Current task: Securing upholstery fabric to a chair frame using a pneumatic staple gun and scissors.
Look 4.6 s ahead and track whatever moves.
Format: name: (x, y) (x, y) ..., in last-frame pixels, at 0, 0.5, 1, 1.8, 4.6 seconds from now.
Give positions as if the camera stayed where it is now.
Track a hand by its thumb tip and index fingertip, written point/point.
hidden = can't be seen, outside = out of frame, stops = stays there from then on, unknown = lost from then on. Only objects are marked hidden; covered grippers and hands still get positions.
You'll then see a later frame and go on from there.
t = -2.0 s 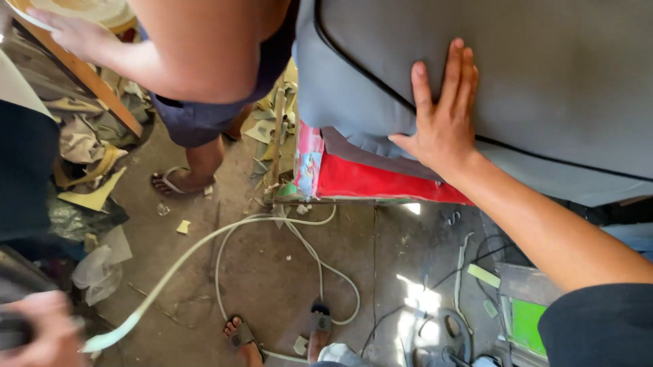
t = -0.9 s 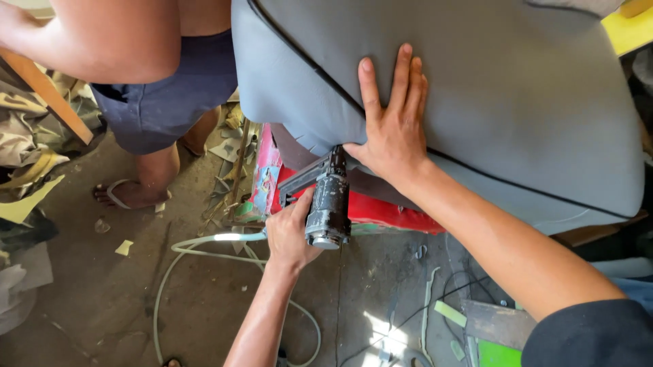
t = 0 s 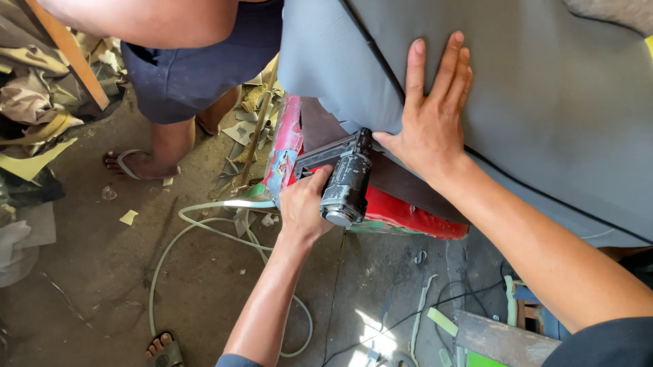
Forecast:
pneumatic staple gun: (340, 177) (337, 182) (331, 178) (329, 180) outside
gray vinyl seat cover: (490, 107) (499, 103) (497, 108) (502, 107) (470, 61)
left hand: (338, 194)/(333, 170) (318, 192)/(331, 170) (318, 186)/(329, 166) (334, 197)/(330, 171) outside
right hand: (372, 137)/(418, 46) (373, 136)/(420, 46) (371, 133)/(422, 45) (369, 136)/(421, 46) outside

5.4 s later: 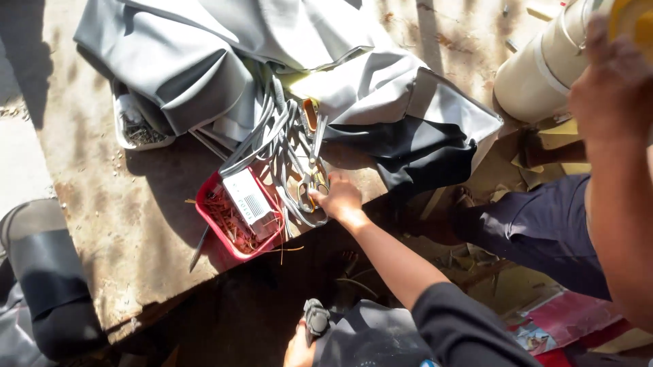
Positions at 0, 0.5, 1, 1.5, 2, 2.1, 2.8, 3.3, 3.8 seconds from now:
pneumatic staple gun: (315, 319) (378, 349) outside outside outside outside outside stops
orange and black scissors: (312, 186) (328, 214) outside outside outside outside outside outside outside
right hand: (308, 191)/(330, 177) (335, 236)/(336, 226) outside outside unknown

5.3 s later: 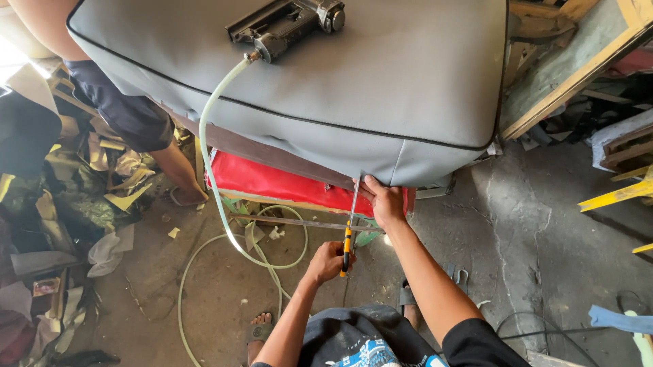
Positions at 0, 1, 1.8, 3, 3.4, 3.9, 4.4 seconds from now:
orange and black scissors: (348, 232) (359, 232) (359, 230) (366, 232) stops
left hand: (355, 262)/(352, 263) (367, 260)/(362, 264) (369, 259)/(365, 258) (376, 262)/(371, 261) (370, 258)/(364, 260) (374, 257)/(367, 258) (376, 257)/(367, 259)
right hand: (364, 176)/(369, 170) (374, 177)/(381, 173) (374, 182)/(381, 174) (378, 183)/(379, 180) stops

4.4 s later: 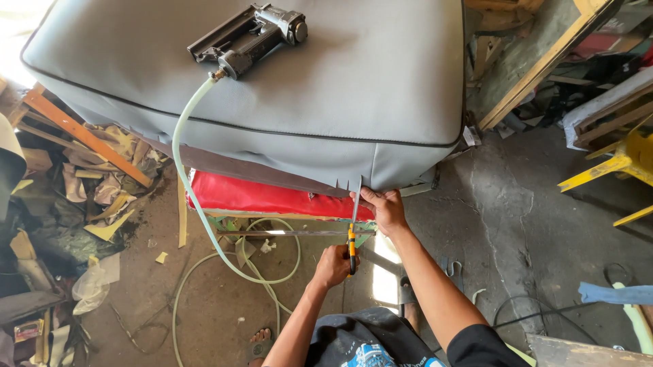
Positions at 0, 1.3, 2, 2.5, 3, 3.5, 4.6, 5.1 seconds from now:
orange and black scissors: (352, 231) (369, 231) (378, 237) (382, 232) (386, 236) (391, 229) (378, 234) (380, 229)
left hand: (364, 260)/(356, 263) (380, 258)/(376, 257) (385, 269)/(378, 269) (392, 262)/(389, 256) (395, 267)/(389, 265) (399, 258)/(393, 256) (389, 264)/(385, 257) (390, 257)/(388, 250)
right hand: (359, 189)/(360, 181) (378, 192)/(378, 192) (395, 190)/(396, 192) (394, 192)/(393, 195) (410, 187)/(410, 189) (407, 193)/(404, 194) (397, 191)/(396, 191) (395, 194)/(395, 197)

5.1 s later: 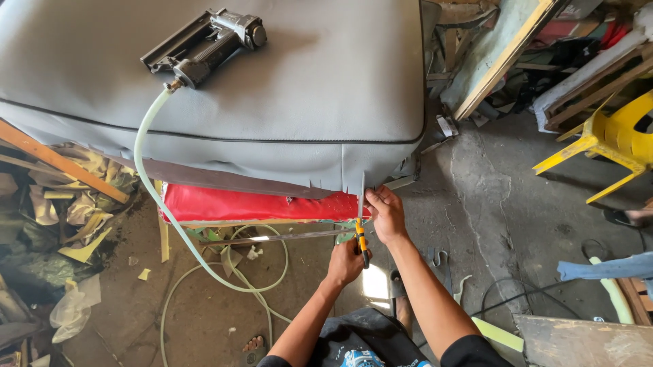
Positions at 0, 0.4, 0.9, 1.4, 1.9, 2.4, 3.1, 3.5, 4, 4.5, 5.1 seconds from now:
orange and black scissors: (359, 226) (360, 226) (322, 262) (191, 245) (255, 63) (272, 39) (273, 50) stops
gray vinyl seat cover: (217, 75) (217, 75) (217, 75) (217, 75) (225, 67) (229, 54) (229, 54) (306, 92) (321, 100) (317, 94) (325, 98)
left hand: (370, 253)/(368, 247) (370, 253)/(368, 246) (327, 288)/(315, 290) (195, 263)/(187, 259) (236, 89)/(223, 86) (258, 56)/(253, 57) (316, 202)/(321, 195) (334, 183)/(336, 182) (341, 189)/(329, 174) (339, 170)/(347, 161) (332, 179)/(336, 161)
right hand: (368, 191)/(368, 193) (368, 191)/(368, 192) (348, 192)/(350, 200) (324, 175)/(325, 180) (333, 179)/(340, 183) (330, 72)/(327, 61) (316, 124)/(284, 132) (322, 129)/(291, 128) (327, 121)/(293, 120) (327, 116)/(294, 119) (322, 117)/(291, 120)

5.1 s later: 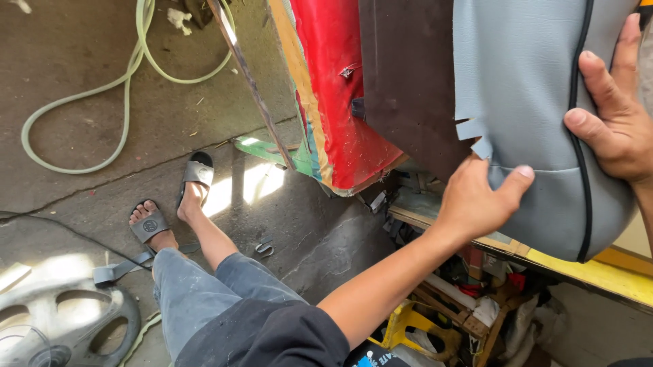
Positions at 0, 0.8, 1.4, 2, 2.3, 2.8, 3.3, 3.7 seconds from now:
gray vinyl seat cover: (551, 102) (555, 86) (556, 78) (565, 83) (573, 75) (597, 54) (608, 40) outside
left hand: (526, 169)/(505, 154) (501, 152)/(470, 170) (504, 156)/(474, 165) (488, 127)/(477, 140) (521, 105)/(505, 109) (491, 121)/(482, 122) (471, 128)/(458, 143) (479, 129)/(458, 140)
right hand: (574, 114)/(586, 61) (569, 111)/(578, 54) (565, 110)/(577, 48) (567, 115)/(579, 44) (565, 119)/(584, 44) (509, 126)/(593, 9) (559, 160)/(585, 141) (450, 148)/(430, 150)

